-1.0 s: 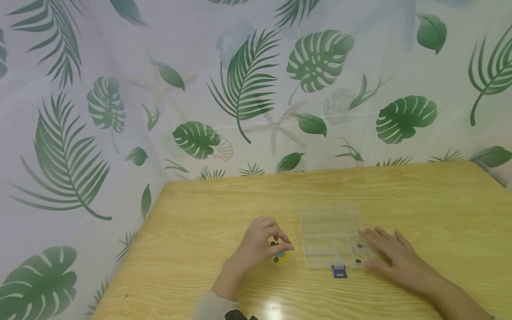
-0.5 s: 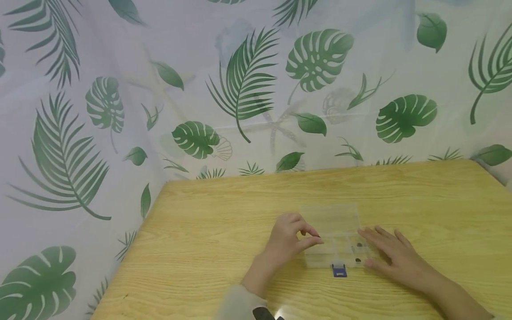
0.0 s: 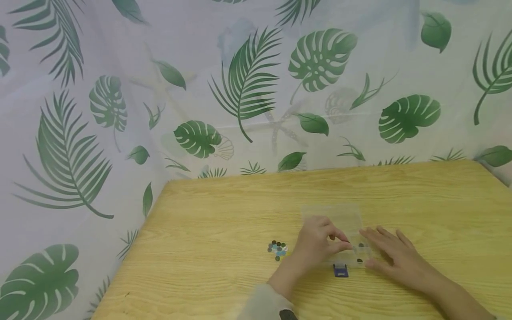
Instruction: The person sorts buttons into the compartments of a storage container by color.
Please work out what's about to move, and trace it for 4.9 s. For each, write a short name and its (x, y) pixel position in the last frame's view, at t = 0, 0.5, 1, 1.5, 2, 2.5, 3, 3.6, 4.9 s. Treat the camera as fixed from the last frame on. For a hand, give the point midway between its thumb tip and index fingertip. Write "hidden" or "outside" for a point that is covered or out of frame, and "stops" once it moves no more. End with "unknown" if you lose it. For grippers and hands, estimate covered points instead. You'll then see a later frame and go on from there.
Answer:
dark brown button: (350, 244) (362, 247) (358, 256) stops
left hand: (348, 239) (359, 242) (360, 244) (341, 238) (305, 236) (275, 232) (277, 239) (278, 243) (277, 237)

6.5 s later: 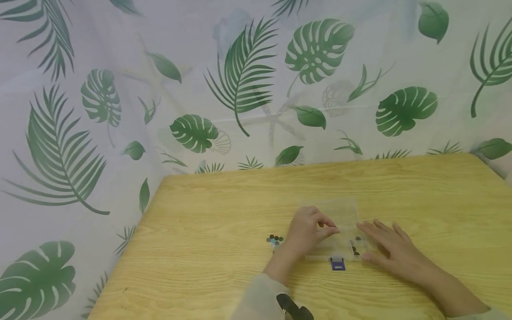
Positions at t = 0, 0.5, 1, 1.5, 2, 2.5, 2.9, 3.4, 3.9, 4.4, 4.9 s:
gray button: (338, 230) (357, 234) (360, 236) stops
left hand: (337, 224) (355, 227) (355, 226) (336, 227) (301, 227) (278, 226) (277, 232) (278, 234) (277, 234) (276, 231) (276, 226)

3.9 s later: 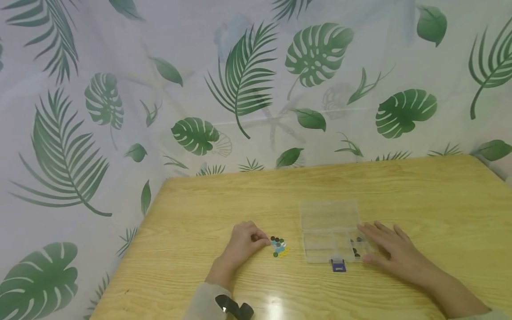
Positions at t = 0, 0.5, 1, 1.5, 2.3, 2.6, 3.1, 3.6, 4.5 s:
gray button: (270, 242) (269, 240) (270, 233) (278, 231) (315, 234) (330, 230) (352, 233) (358, 236) (353, 240)
left hand: (277, 236) (276, 233) (276, 228) (282, 226) (316, 227) (330, 225) (350, 227) (356, 229) (330, 225)

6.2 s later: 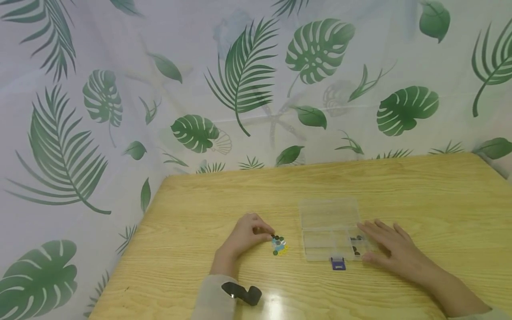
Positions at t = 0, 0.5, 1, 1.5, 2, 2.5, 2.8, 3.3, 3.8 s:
black button: (273, 236) (274, 236) (274, 236) (274, 233) (283, 229) (320, 229) (341, 234) (362, 240) (363, 250)
left hand: (280, 228) (280, 231) (280, 231) (280, 229) (289, 226) (322, 225) (340, 229) (359, 234) (356, 235)

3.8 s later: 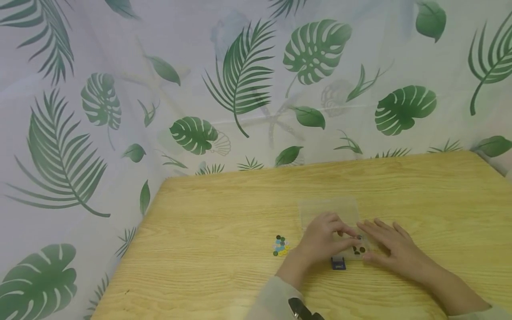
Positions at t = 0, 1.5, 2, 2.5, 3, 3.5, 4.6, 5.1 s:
pale white button: (277, 245) (277, 245) (275, 245) (275, 245) (275, 245) (275, 244) (309, 241) (341, 241)
left hand: (356, 234) (277, 228) (282, 238) (282, 239) (280, 239) (280, 238) (311, 234) (339, 233)

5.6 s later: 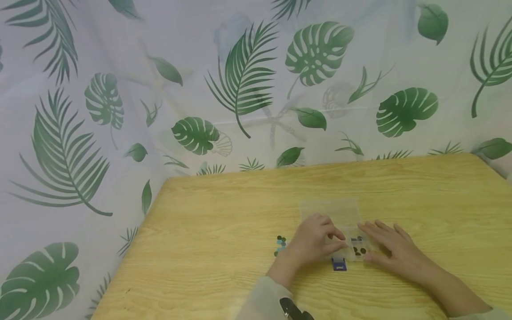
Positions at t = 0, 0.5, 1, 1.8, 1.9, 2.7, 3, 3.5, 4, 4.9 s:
black button: (279, 237) (279, 237) (280, 237) (280, 237) (280, 238) (279, 238) (279, 238) (280, 240) (278, 235) (313, 234)
left hand: (345, 235) (330, 235) (298, 225) (286, 228) (287, 230) (286, 231) (286, 232) (286, 234) (285, 230) (314, 230)

